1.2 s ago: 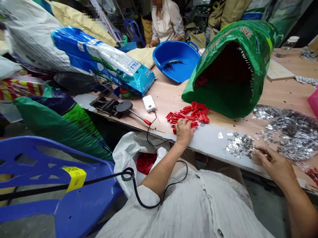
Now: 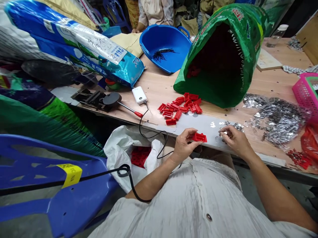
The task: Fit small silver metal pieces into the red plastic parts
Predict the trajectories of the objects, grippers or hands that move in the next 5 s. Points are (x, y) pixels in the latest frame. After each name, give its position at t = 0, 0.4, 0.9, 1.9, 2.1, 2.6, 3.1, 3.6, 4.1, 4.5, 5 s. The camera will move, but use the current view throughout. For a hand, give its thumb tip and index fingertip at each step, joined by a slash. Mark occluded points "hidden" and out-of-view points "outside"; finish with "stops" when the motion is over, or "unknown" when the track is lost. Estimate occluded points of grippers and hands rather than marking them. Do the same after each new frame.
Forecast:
red plastic part: (199, 138) (203, 139) (204, 142) (208, 146) (208, 145) (207, 152) (196, 139) (197, 137) (198, 135) (200, 136) (201, 136)
small yellow-handled screwdriver: (227, 134) (218, 141) (217, 142) (222, 140) (222, 141) (220, 148) (228, 128) (218, 124) (219, 125) (214, 133) (217, 131)
left hand: (203, 143)/(197, 132) (203, 143)/(204, 136) (204, 145)/(207, 139) (210, 148)/(212, 144) (211, 149)/(210, 144) (209, 159)/(205, 148) (197, 144)/(191, 135) (197, 141)/(195, 131) (201, 139)/(197, 128) (205, 141)/(204, 132) (205, 142)/(202, 132)
right hand: (222, 134)/(220, 133) (211, 140)/(210, 140) (212, 141)/(208, 140) (212, 143)/(216, 143) (212, 143)/(216, 144) (213, 153)/(213, 149) (224, 127)/(222, 126) (216, 125)/(216, 126) (215, 126)/(215, 125) (207, 135)/(208, 133) (212, 134)/(208, 130)

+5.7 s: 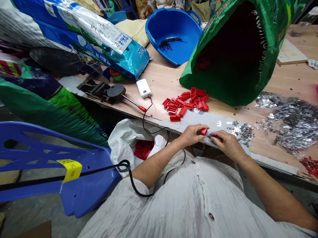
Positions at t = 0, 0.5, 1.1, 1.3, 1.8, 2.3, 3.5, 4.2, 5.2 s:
red plastic part: (203, 132) (203, 131) (202, 132) (207, 137) (201, 139) hidden hidden hidden hidden
red plastic part: (175, 118) (175, 118) (175, 118) (175, 118) (175, 118) (175, 118) (177, 119) (202, 131) (209, 137)
small yellow-handled screwdriver: (215, 137) (211, 136) (216, 134) (215, 138) (227, 132) (237, 127) (239, 124) (218, 133) (224, 132)
left hand: (205, 136)/(211, 129) (204, 136)/(209, 131) (205, 131)/(203, 130) (204, 132)/(204, 136) (198, 135)/(195, 137) unknown
right hand: (213, 138)/(208, 136) (212, 136)/(208, 137) (215, 138)/(211, 131) (212, 142)/(207, 133) (219, 136)/(212, 133) (234, 128)/(232, 127) (234, 125)/(233, 123) (213, 132)/(211, 131) (213, 135)/(216, 134)

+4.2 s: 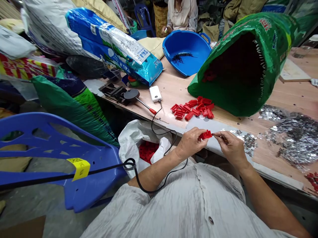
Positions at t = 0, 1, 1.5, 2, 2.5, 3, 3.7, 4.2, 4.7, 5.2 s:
red plastic part: (206, 135) (212, 141) (210, 143) (210, 151) (207, 143) (203, 135) (207, 135) (208, 135) (205, 135) (205, 136)
small yellow-handled screwdriver: (221, 138) (227, 138) (223, 140) (222, 147) (230, 133) (227, 127) (223, 136) (218, 141) (218, 140) (216, 141)
left hand: (206, 139)/(210, 133) (215, 147)/(216, 139) (209, 146)/(215, 141) (212, 156)/(212, 147) (208, 148)/(207, 140) (203, 137)/(205, 127) (208, 135)/(209, 125) (210, 137)/(211, 127) (210, 141)/(210, 133) (209, 142)/(212, 134)
right hand: (217, 136)/(214, 135) (217, 139)/(220, 139) (213, 141)/(217, 142) (215, 152)/(214, 147) (224, 136)/(223, 132) (225, 128)/(224, 130) (216, 136)/(215, 137) (215, 142)/(211, 140) (217, 142)/(212, 139) (215, 143)/(211, 141)

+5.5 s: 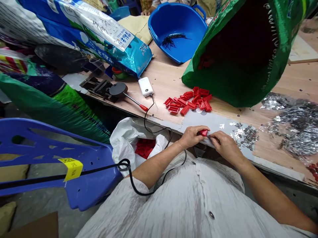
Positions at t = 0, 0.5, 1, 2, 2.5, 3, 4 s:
red plastic part: (203, 133) (201, 133) (207, 137) (170, 136) hidden hidden hidden
red plastic part: (184, 110) (184, 110) (184, 110) (184, 110) (184, 110) (184, 111) (196, 123)
small yellow-handled screwdriver: (211, 138) (217, 138) (216, 140) (243, 129) (241, 125) (239, 124) (225, 132)
left hand: (206, 138)/(210, 131) (208, 138)/(206, 130) (205, 131)/(208, 134) (172, 135)/(169, 133) (150, 144)/(147, 135) (182, 118)/(182, 110) (200, 129)/(193, 119)
right hand: (212, 139)/(208, 138) (217, 140)/(212, 136) (214, 145)/(209, 134) (241, 131)/(236, 128) (239, 126)/(237, 124) (235, 125)/(235, 123) (220, 133)/(218, 132)

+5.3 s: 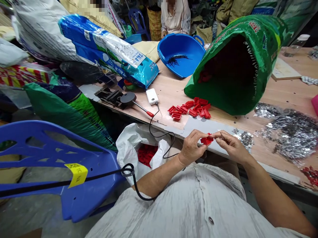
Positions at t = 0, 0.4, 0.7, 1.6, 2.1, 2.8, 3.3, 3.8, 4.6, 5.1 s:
red plastic part: (207, 139) (208, 142) (210, 144) (211, 150) (210, 152) (205, 140) (205, 138) (207, 139) (202, 136) (202, 135)
small yellow-handled screwdriver: (219, 138) (221, 140) (224, 139) (223, 144) (221, 148) (223, 128) (223, 134) (223, 140) (215, 142) (211, 140)
left hand: (208, 141)/(209, 138) (211, 144)/(210, 140) (212, 146)/(212, 143) (214, 152)/(213, 148) (214, 159)/(209, 150) (207, 145)/(204, 136) (208, 140)/(208, 130) (210, 142)/(210, 131) (207, 142)/(209, 133) (207, 142)/(208, 135)
right hand: (216, 139)/(211, 138) (215, 140)/(214, 140) (216, 142)/(217, 141) (215, 148)/(215, 145) (215, 153)/(214, 149) (221, 129)/(220, 130) (215, 137)/(217, 135) (215, 140)/(217, 141) (212, 143)/(208, 141) (211, 143)/(207, 142)

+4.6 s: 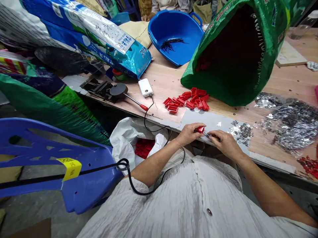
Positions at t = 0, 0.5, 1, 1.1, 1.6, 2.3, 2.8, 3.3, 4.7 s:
red plastic part: (200, 130) (200, 129) (198, 130) (197, 130) (203, 137) (160, 142) hidden hidden hidden
red plastic part: hidden hidden hidden hidden hidden hidden hidden (186, 101) (203, 134)
small yellow-handled screwdriver: (213, 136) (209, 134) (210, 133) (214, 133) (211, 138) (242, 131) (234, 132) (237, 134) (219, 137)
left hand: (205, 136)/(207, 127) (204, 136)/(206, 128) (205, 136)/(203, 129) (204, 133)/(201, 127) (200, 129)/(204, 133) (163, 144)/(162, 135) (155, 145)/(155, 139) (192, 114)/(193, 103) (208, 146)/(203, 127)
right hand: (210, 137)/(206, 135) (209, 136)/(205, 135) (210, 135)/(207, 134) (212, 135)/(209, 132) (209, 142)/(204, 132) (236, 131)/(235, 130) (230, 133)/(230, 133) (233, 136)/(232, 134) (212, 138)/(211, 137)

